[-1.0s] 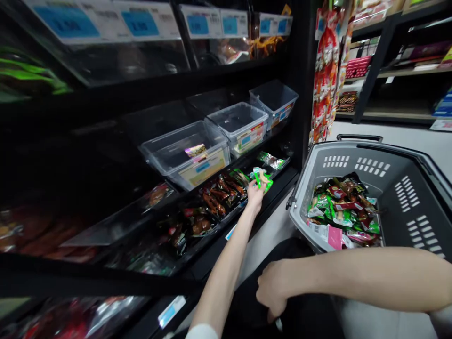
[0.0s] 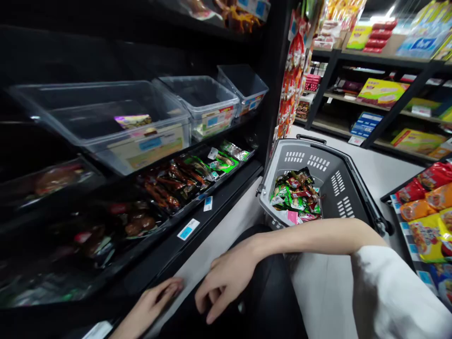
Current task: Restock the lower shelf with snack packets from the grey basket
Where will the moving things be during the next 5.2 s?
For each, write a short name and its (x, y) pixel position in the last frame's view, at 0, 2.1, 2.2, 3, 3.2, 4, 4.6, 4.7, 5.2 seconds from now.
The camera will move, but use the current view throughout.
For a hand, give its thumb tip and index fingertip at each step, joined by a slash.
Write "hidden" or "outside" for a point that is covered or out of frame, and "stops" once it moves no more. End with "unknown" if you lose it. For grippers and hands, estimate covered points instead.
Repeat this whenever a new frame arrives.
brown meat packet with red top: hidden (272, 155) (248, 170) (155, 271) (152, 274) (163, 274) (157, 278) (156, 276) (155, 272)
right hand: (209, 325)/(210, 318) (273, 130)/(282, 123) (240, 143)/(254, 136) (137, 240)/(164, 226) (136, 261)/(152, 243) (141, 279)/(160, 263) (132, 295)/(145, 275) (131, 290)/(143, 274) (127, 284)/(134, 270)

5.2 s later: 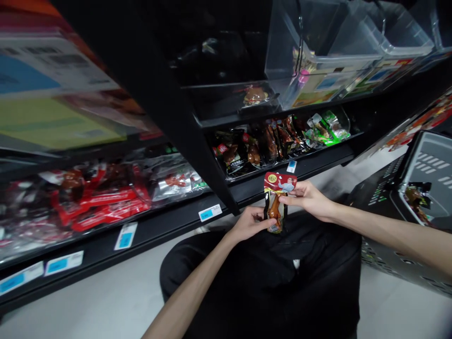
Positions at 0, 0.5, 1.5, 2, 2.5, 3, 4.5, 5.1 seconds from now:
brown meat packet with red top: (277, 202) (275, 203) (269, 209) (268, 209) (268, 210) (265, 220) (273, 196) (314, 134)
left hand: (276, 221)/(273, 223) (276, 222)/(274, 223) (274, 216)/(276, 201) (269, 206)/(273, 206) (270, 207)/(270, 208) (276, 223)/(271, 219) (275, 214)/(276, 208) (271, 208)/(276, 206)
right hand: (280, 202)/(273, 193) (280, 201)/(274, 195) (275, 206)/(274, 200) (277, 208)/(271, 191) (275, 209)/(272, 192) (273, 212)/(272, 206) (272, 222)/(271, 207) (301, 145)/(308, 132)

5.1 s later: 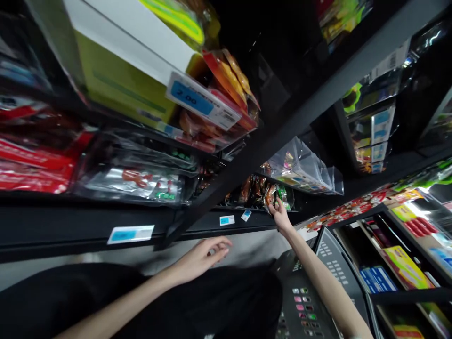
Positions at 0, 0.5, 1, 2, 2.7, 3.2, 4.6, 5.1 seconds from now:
brown meat packet with red top: (271, 198) (259, 187) (259, 190) stops
left hand: (230, 249)/(231, 249) (228, 254)/(227, 259) (223, 254)/(224, 254) unknown
right hand: (267, 203)/(273, 196) (252, 186)/(255, 178) (252, 197)/(261, 184) (320, 285)/(328, 285) unknown

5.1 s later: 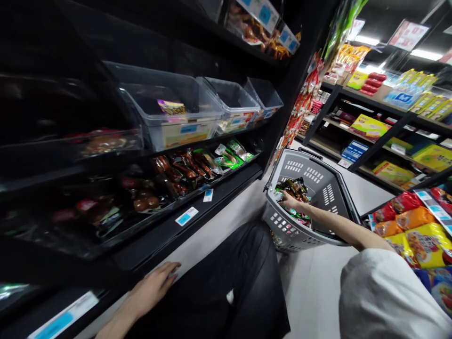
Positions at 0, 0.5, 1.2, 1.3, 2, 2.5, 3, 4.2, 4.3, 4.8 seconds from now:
green and silver snack packet: hidden (288, 192) (283, 168) (258, 191) (175, 245) (171, 244) (171, 245) stops
left hand: (175, 273)/(182, 267) (174, 273)/(181, 268) (180, 261)/(188, 256) (180, 257)/(188, 253) (177, 250)/(172, 255) (170, 248)/(159, 265) (168, 249)/(161, 263) (161, 247)/(157, 250) (162, 247)/(158, 248) (169, 253)/(158, 246)

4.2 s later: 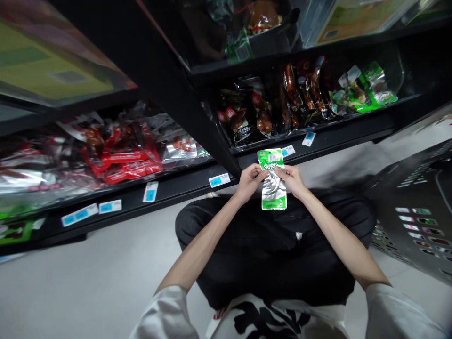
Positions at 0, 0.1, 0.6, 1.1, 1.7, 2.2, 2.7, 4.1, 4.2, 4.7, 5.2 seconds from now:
left hand: (269, 172)/(265, 173) (270, 173)/(265, 171) (274, 181)/(267, 170) (273, 179)/(266, 169) (274, 184)/(267, 170) (274, 187)/(268, 172) (273, 181)/(267, 173) (270, 176)/(263, 169) (269, 175)/(262, 168) (277, 181)/(271, 163) (270, 172)/(270, 169)
right hand: (275, 168)/(274, 175) (275, 168)/(274, 173) (275, 167)/(272, 172) (274, 168)/(270, 168) (275, 168)/(270, 167) (275, 167)/(271, 168) (274, 168)/(270, 169) (272, 169)/(268, 168) (273, 169)/(268, 168) (274, 170)/(272, 169) (271, 173)/(277, 170)

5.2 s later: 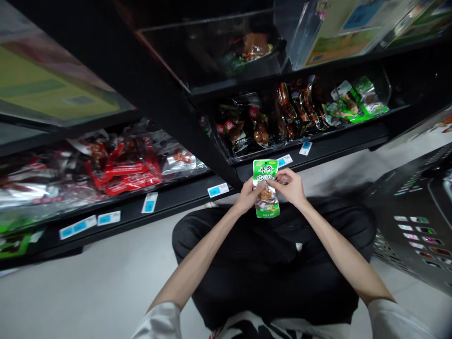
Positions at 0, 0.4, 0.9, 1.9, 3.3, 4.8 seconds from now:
green and silver snack packet: (266, 189) (264, 189) (271, 180) stops
left hand: (266, 182)/(267, 178) (261, 178)/(263, 176) (273, 193)/(269, 176) (271, 188)/(271, 178) (276, 199)/(274, 185) (274, 200)/(273, 182)
right hand: (268, 183)/(274, 179) (266, 186)/(274, 178) (274, 175)/(278, 175) (278, 173)/(286, 171) stops

